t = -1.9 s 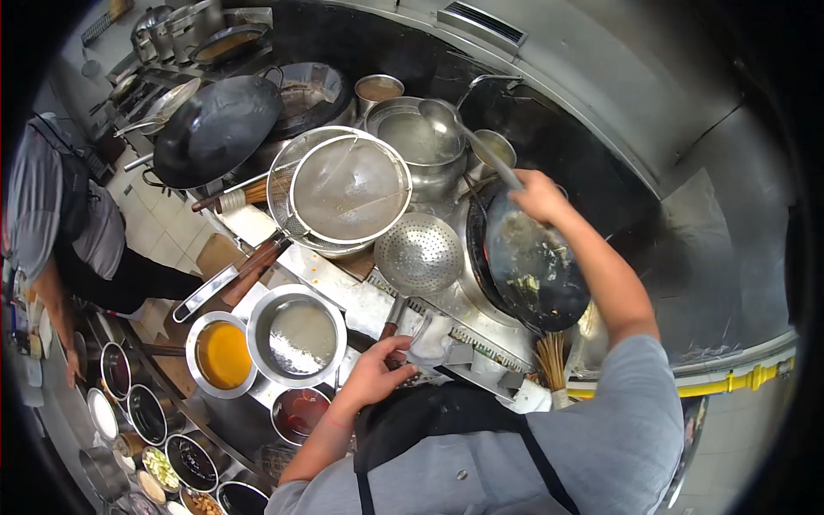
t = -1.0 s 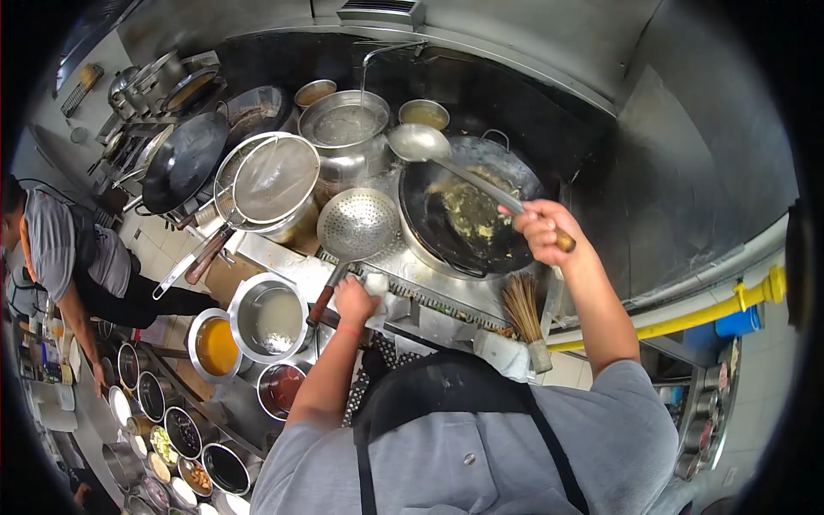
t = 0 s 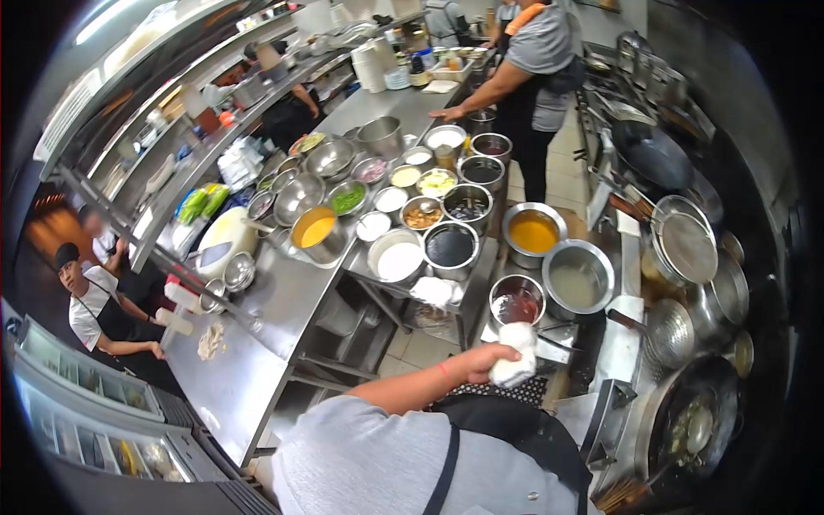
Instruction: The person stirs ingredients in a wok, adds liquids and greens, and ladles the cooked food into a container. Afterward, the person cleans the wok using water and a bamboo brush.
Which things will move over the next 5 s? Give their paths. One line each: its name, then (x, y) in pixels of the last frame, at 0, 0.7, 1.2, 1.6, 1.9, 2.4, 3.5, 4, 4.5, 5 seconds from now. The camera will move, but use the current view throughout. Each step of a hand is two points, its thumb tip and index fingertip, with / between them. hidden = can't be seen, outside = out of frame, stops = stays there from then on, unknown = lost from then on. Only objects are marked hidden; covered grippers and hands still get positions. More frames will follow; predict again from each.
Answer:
long-handled steel ladle: (678, 460) (678, 460) (678, 460) (678, 460) (678, 460) (678, 460) (678, 460) (682, 470) (741, 373) (730, 305)
white cloth: (515, 354) (447, 330) (432, 328) (458, 353) (474, 354) (474, 356) (587, 424) (665, 433) (660, 438) (657, 442)
left hand: (518, 355)/(529, 353) (445, 332)/(454, 322) (436, 314)/(457, 313) (455, 335)/(465, 315) (447, 336)/(457, 333) (425, 323)/(439, 329) (600, 414)/(590, 431) (681, 413)/(677, 430) (672, 435)/(668, 444) (668, 438)/(664, 445)
right hand: (549, 453)/(557, 449) (461, 349)/(473, 333) (442, 355)/(452, 327) (467, 355)/(483, 346) (516, 336)/(522, 337) (560, 339)/(557, 345) (644, 463)/(647, 467) (659, 486)/(652, 491) (722, 398)/(722, 403) (735, 308)/(734, 311)

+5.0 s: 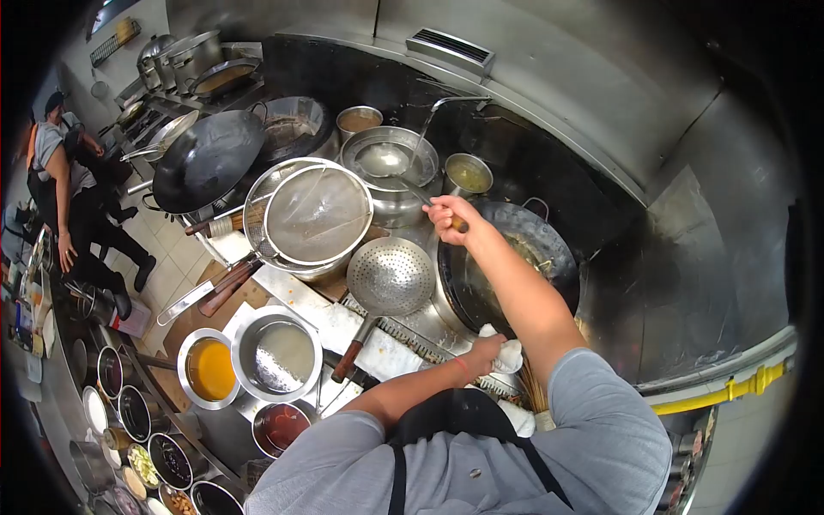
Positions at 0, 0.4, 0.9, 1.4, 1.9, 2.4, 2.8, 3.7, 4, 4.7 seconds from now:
long-handled steel ladle: (415, 188) (511, 232) (541, 311) (523, 310) (515, 318) (511, 328) (503, 331) (486, 339) (478, 338) (478, 327)
white cloth: (505, 353) (499, 348) (470, 412) (534, 381) (501, 371) (487, 373) (489, 375) (492, 359) (491, 352) (496, 343)
bamboo wok brush: (536, 393) (536, 393) (536, 393) (536, 393) (538, 383) (584, 310) (529, 269) (515, 298) (514, 295) (521, 298)
left hand: (506, 335)/(511, 338) (501, 331)/(505, 335) (472, 391)/(484, 398) (532, 354)/(552, 369) (502, 343)/(523, 360) (488, 347)/(503, 360) (493, 351)/(500, 366) (483, 335)/(498, 351) (483, 333)/(498, 345) (496, 320)/(506, 334)
right hand: (430, 200)/(431, 204) (557, 269)/(541, 271) (567, 342)/(558, 341) (545, 371)/(538, 369) (537, 415)/(553, 404) (564, 353)/(561, 343) (546, 286)/(545, 271) (545, 315)/(538, 296) (543, 309)/(548, 293) (537, 305)/(548, 294)

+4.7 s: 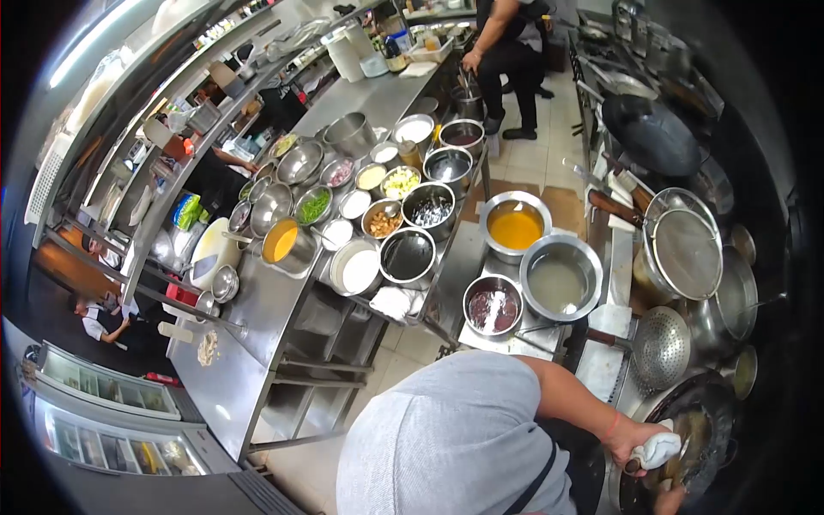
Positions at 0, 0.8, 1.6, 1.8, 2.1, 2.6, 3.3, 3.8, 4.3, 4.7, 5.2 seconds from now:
long-handled steel ladle: (661, 431) (663, 462) (667, 447) (656, 430) (655, 422) (666, 416) (655, 352) (648, 350) stops
white cloth: (658, 448) (649, 470) (640, 443) (633, 435) (622, 423) (608, 411) (613, 375) (625, 440) (625, 470) stops
bamboo wok brush: (680, 461) (682, 460) (670, 486) (684, 491) (692, 480) (686, 496) (693, 441) (691, 438) (661, 476) (678, 449) (659, 489)
left hand: (675, 438)/(668, 450) (669, 454)/(660, 474) (619, 443)/(630, 426) (612, 418)/(624, 406) (622, 403)/(628, 397) (613, 414)/(622, 400) (614, 383)/(617, 363) (642, 429)/(638, 440) (639, 464)/(633, 468) stops
right hand: (674, 479)/(679, 487) (673, 489)/(681, 488) outside outside (677, 501)/(677, 496) outside (686, 463)/(692, 457) (686, 469)/(688, 464) (664, 498)/(669, 492) (677, 467)/(678, 469) (663, 507)/(666, 504)

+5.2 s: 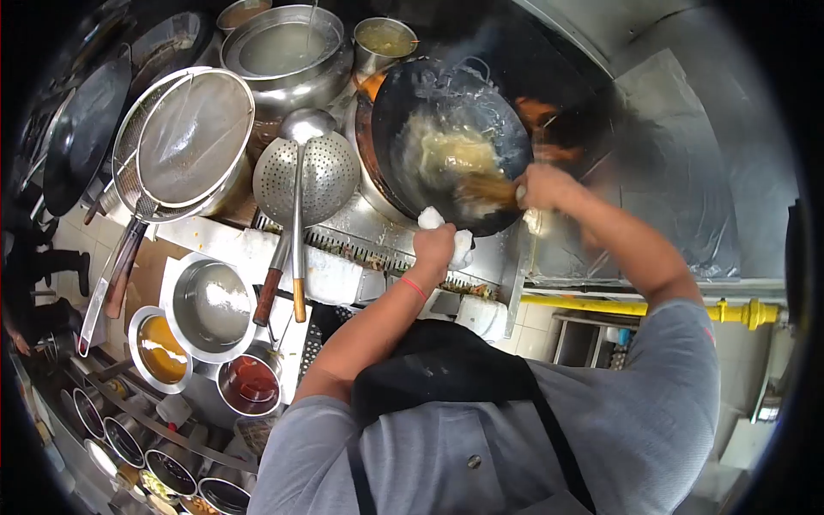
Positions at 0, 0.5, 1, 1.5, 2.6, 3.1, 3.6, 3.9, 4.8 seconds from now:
white cloth: (455, 242) (454, 244) (454, 244) (452, 244) (450, 245) (445, 242) (444, 244) (420, 271) (422, 289)
black two-handled wok: (452, 147) (452, 147) (451, 147) (450, 147) (450, 147) (454, 148) (455, 148) (446, 163) (460, 169)
bamboo wok brush: (492, 192) (503, 143) (458, 120) (435, 133) (449, 124) (408, 164) (466, 220) (533, 126) (505, 145)
left hand: (450, 226)/(453, 231) (449, 229)/(451, 233) (451, 226)/(455, 233) (450, 225)/(453, 232) (447, 227)/(449, 231) (445, 223)/(448, 228) (443, 222)/(448, 226) (421, 248)/(423, 256) (424, 277)/(419, 283)
right hand: (522, 192)/(517, 182) (533, 146)/(534, 140) (498, 142)/(491, 131) (471, 156)/(471, 137) (488, 151)/(490, 138) (471, 193)/(465, 173) (548, 246)/(543, 219) (602, 200)/(606, 172) (559, 193)/(561, 182)

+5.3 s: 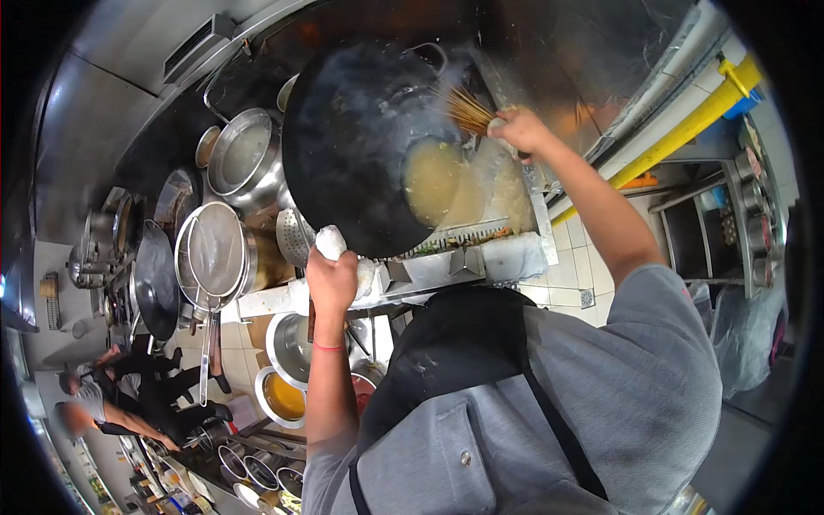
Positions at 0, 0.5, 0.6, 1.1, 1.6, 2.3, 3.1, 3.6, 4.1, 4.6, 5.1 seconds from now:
long-handled steel ladle: (314, 252) (314, 252) (314, 252) (314, 252) (313, 239) (264, 158) (366, 120) (351, 141) (323, 251) (313, 250) (313, 250)
white cloth: (340, 254) (331, 270) (339, 272) (398, 220) (316, 322) (290, 378) (342, 349) (329, 365) (323, 397) (323, 370) (375, 259)
black two-handled wok: (376, 152) (360, 160) (363, 166) (392, 136) stops
bamboo wok brush: (471, 113) (503, 127) (516, 170) (499, 201) (490, 217) (490, 217) (490, 217) (490, 217) (490, 217) (490, 217) (513, 174)
left hand: (347, 252)/(339, 252) (334, 265)/(334, 262) (339, 259)/(344, 259) (387, 204)/(395, 204) (304, 301)/(327, 292) (282, 372)/(290, 353) (334, 334)/(341, 324) (322, 352)/(327, 342) (315, 391)/(317, 380) (300, 359)/(318, 344) (357, 243)/(373, 239)
right hand: (491, 135)/(500, 121) (513, 172)/(523, 155) (519, 216)/(533, 194) (502, 254)/(501, 223) (341, 294)/(341, 300) (270, 174)/(278, 171) (409, 123)/(397, 142) (386, 212)/(387, 205) (325, 293)/(334, 297) (535, 225)/(536, 205) (541, 230)/(538, 219)

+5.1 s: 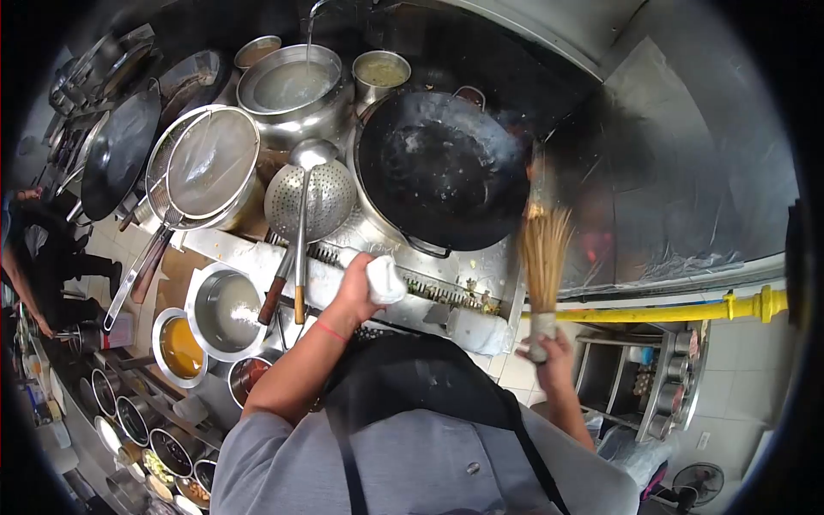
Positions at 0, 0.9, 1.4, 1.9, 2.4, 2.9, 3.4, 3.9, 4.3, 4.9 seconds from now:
white cloth: (385, 279) (435, 250) (435, 251) (432, 252) (432, 252) (433, 252) (434, 250) (435, 252) (434, 255) (429, 253)
bamboo wok brush: (543, 277) (447, 193) (440, 196) (410, 181) (439, 178) (437, 137) (441, 130) (425, 157) (432, 134) (415, 179)
left hand: (376, 254)/(395, 259) (432, 235)/(436, 241) stops
right hand: (542, 331)/(540, 320) (484, 195)/(465, 171) (480, 197)/(470, 182) (462, 194)/(448, 173) (482, 188)/(466, 170) (468, 160)/(470, 157) (469, 163)/(464, 150) (465, 184)/(453, 165) (459, 174)/(455, 146) (460, 214)/(446, 182)

